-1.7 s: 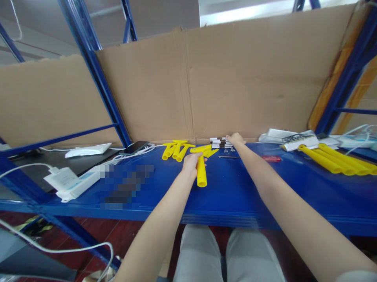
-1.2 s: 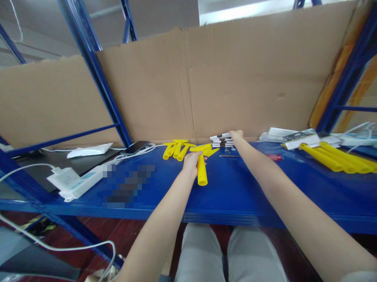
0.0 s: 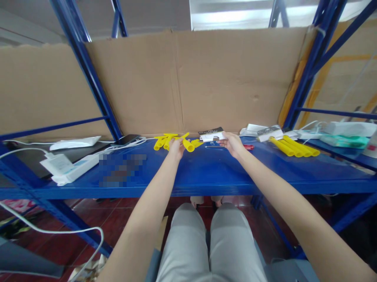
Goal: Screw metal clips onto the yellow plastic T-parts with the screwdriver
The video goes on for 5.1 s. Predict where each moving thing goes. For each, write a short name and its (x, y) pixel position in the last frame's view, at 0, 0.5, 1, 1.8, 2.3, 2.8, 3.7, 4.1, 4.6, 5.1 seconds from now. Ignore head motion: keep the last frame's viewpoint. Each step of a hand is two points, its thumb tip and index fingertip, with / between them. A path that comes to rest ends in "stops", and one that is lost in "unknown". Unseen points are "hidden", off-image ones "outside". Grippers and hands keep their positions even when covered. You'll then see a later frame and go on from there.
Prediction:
yellow plastic T-part: (187, 147) (187, 144) (183, 142) (187, 139) (204, 148) (206, 148) (208, 148) (217, 155) (221, 155) (222, 157)
black and white card sleeve: (212, 135) (206, 139) (208, 140) (202, 145) (201, 143) (201, 143) (203, 144) (204, 144) (210, 139) (208, 142)
right hand: (221, 132)/(221, 134) (216, 134)/(216, 136) (215, 133)/(217, 137) (210, 138)/(210, 141) (208, 139)/(207, 141) (210, 140)/(208, 140) (210, 138)/(210, 140) (212, 137)/(212, 139) (217, 134)/(220, 138) (216, 136)/(218, 135)

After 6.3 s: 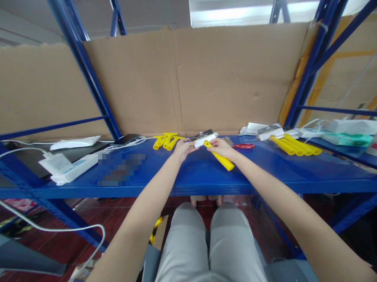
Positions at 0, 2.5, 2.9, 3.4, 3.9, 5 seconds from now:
yellow plastic T-part: (219, 157) (275, 147) hidden hidden hidden hidden
black and white card sleeve: (203, 139) (267, 132) (262, 133) (263, 132) (263, 131) (265, 131)
left hand: (197, 143)/(191, 137) (193, 141)/(190, 136) (187, 139)/(184, 135) (174, 138)/(170, 133) (167, 138)/(163, 134) (174, 142)/(172, 140)
right hand: (207, 150)/(209, 144) (264, 137)/(263, 136) (263, 139)/(262, 137) (258, 137)/(257, 135) (256, 136)/(254, 133) (254, 135)/(254, 134)

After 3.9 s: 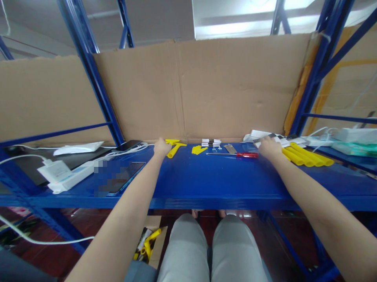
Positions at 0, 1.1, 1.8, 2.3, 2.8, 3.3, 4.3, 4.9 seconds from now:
yellow plastic T-part: (174, 150) (178, 146) (182, 140) (195, 139) (193, 156) (190, 162) (195, 165) (196, 165)
left hand: (169, 145)/(165, 141) (176, 149)/(174, 147) (182, 141)/(184, 141) (197, 138)/(197, 138) (195, 147)/(197, 150) (199, 150)/(197, 151) (206, 165)/(207, 160) (207, 165)/(208, 161)
right hand: (261, 144)/(259, 141) (259, 144)/(258, 142) (259, 144)/(258, 142) (258, 144)/(257, 142) (258, 145)/(256, 143) (254, 143)/(252, 144) (228, 150)/(232, 148) (224, 147)/(232, 148)

